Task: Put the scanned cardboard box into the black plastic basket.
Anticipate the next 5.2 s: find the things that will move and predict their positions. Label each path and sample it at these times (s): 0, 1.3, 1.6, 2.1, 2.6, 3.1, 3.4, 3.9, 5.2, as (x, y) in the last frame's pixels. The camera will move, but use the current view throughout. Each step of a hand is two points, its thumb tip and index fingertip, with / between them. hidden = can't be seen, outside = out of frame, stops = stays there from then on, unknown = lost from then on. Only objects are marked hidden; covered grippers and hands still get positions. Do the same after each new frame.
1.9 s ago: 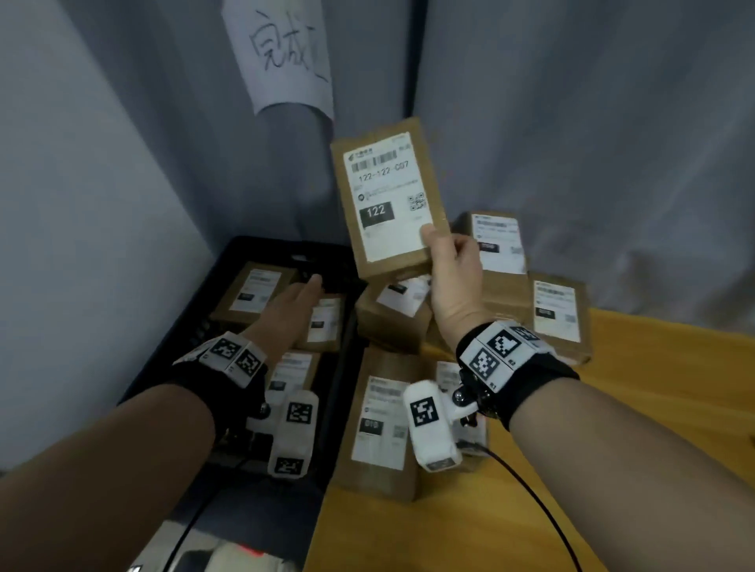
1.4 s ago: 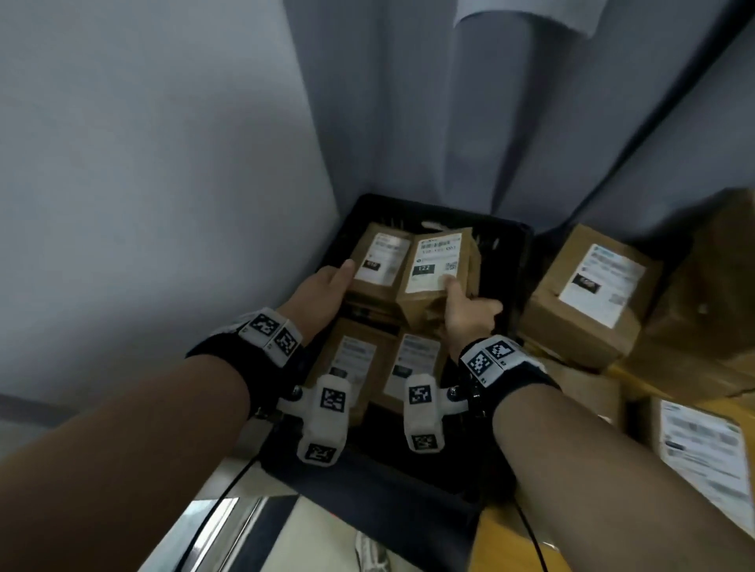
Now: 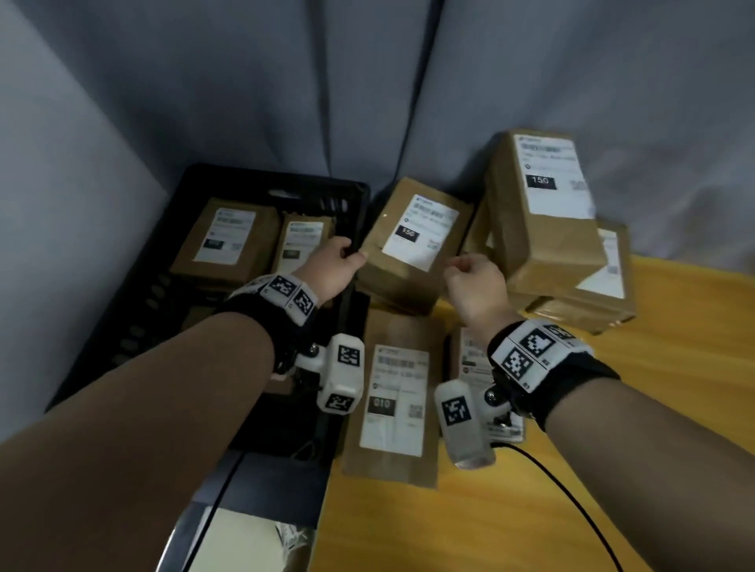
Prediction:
wide cardboard box labelled 150: (413, 242) (308, 233) (220, 285) (150, 338) (163, 340) (166, 332) stops
narrow cardboard box labelled 150: (545, 212) (545, 212) (545, 212) (545, 212) (545, 212) (545, 212) (545, 212) (530, 211) (273, 295)
left hand: (367, 246)/(350, 239) (257, 272)/(262, 250) (139, 308)/(148, 305) (86, 330)/(87, 336) (86, 329)/(92, 333) (121, 302)/(129, 307) (265, 278)/(271, 283) (506, 252)/(476, 253) (214, 321)/(223, 313)
right hand: (448, 267)/(442, 262) (333, 248)/(374, 240) (231, 291)/(290, 288) (167, 348)/(223, 331) (186, 349)/(197, 346) (228, 307)/(224, 314) (373, 274)/(366, 281) (601, 271)/(598, 290) (252, 288)/(301, 281)

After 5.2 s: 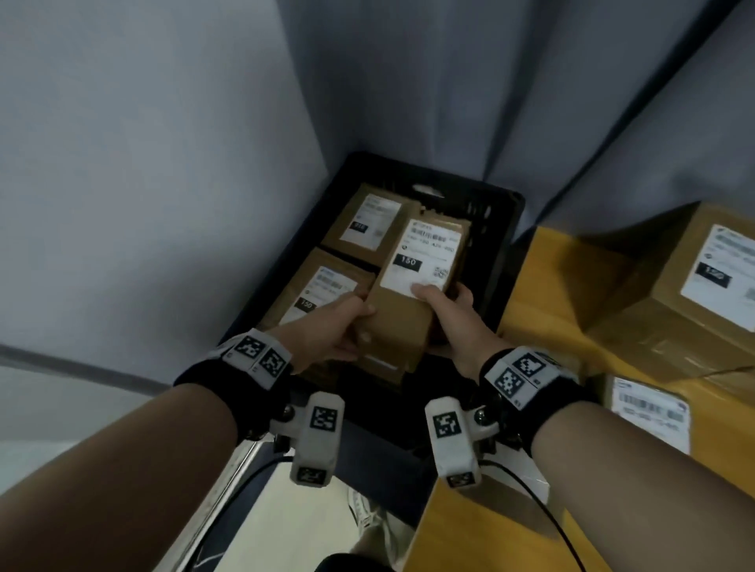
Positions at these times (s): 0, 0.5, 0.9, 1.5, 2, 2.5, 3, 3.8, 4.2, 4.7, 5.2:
narrow cardboard box labelled 150: (413, 289) (382, 327) (378, 328) (384, 316) stops
large cardboard box labelled 150: (690, 289) (690, 289) (690, 289) (690, 289) (717, 297) (671, 236) (463, 163) (461, 218) (471, 231) (466, 231) (463, 229)
left hand: (372, 305)/(378, 298) (309, 304)/(314, 307) (315, 308)/(318, 307) (493, 285)/(494, 283) (690, 297)/(629, 272) (633, 288)/(591, 274) (413, 200)/(400, 190) (417, 224)/(415, 222) (428, 238)/(430, 209) (458, 250)/(458, 228) (546, 396)/(531, 372)
right hand: (411, 283)/(444, 282) (386, 346)/(393, 335) (389, 337)/(391, 336) (590, 310)/(577, 308) (740, 315)/(736, 325) (713, 307)/outside (475, 236)/(501, 208) (482, 238)/(497, 215) (486, 262)/(497, 234) (577, 320)/(584, 295) (654, 432)/(706, 404)

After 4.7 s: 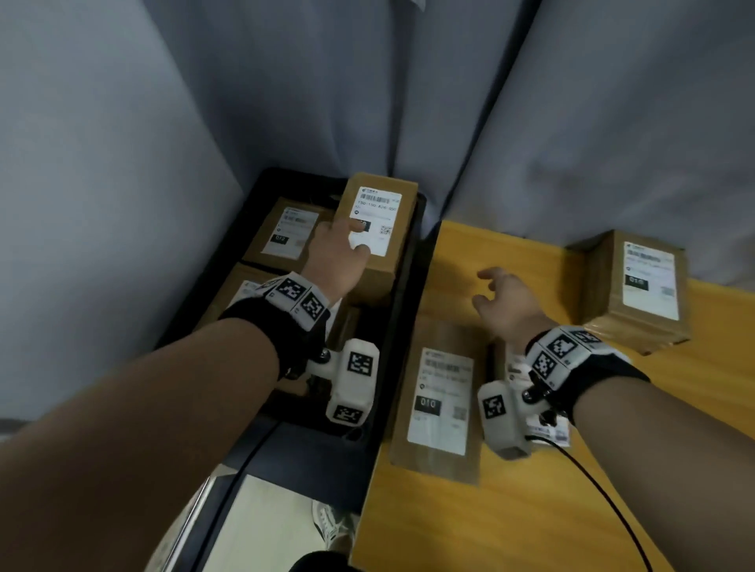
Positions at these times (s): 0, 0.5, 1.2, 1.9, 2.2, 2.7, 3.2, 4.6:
small box with full white label: (531, 395) (531, 395) (559, 322) (358, 314) (360, 312) (359, 326) stops
flat cardboard box labelled 010: (440, 399) (440, 399) (440, 399) (440, 399) (440, 399) (440, 399) (440, 399) (262, 245)
left hand: (362, 246)/(362, 227) (454, 362)/(442, 345) (430, 341)/(435, 346) (279, 324)/(286, 330) (308, 319)/(320, 339) (308, 322)/(316, 344) (416, 345)/(413, 340) (233, 247)/(218, 261)
right hand: (473, 294)/(478, 272) (539, 375)/(578, 346) (532, 344)/(598, 279) (324, 312)/(389, 273) (319, 329)/(376, 285) (378, 343)/(391, 322) (499, 347)/(503, 336) (365, 253)/(365, 248)

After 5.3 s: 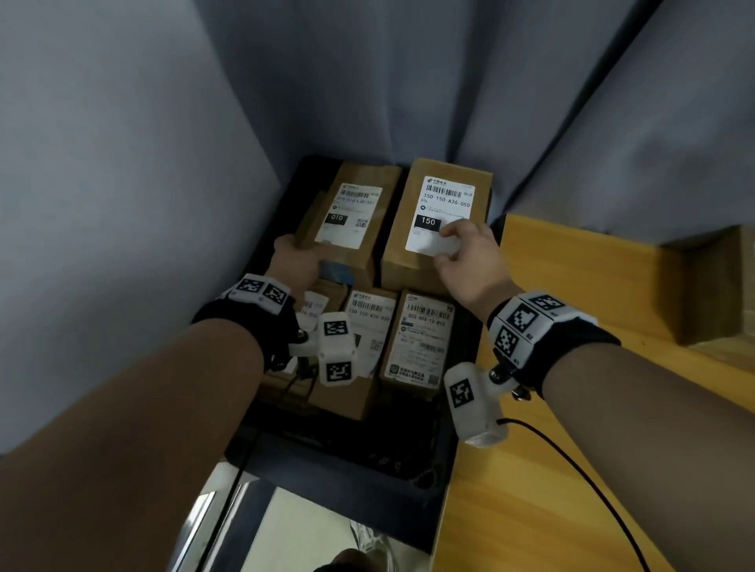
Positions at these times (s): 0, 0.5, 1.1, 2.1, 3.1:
thick cardboard box labelled 010: (722, 289) (722, 289) (707, 285) (608, 269) (338, 313)
left hand: (333, 241)/(297, 245) (508, 218)/(502, 214) (740, 318)/(725, 313) (745, 337)/(658, 326) (290, 339)/(289, 345)
right hand: (441, 252)/(442, 230) (636, 260)/(631, 233) outside outside (409, 320)/(411, 319)

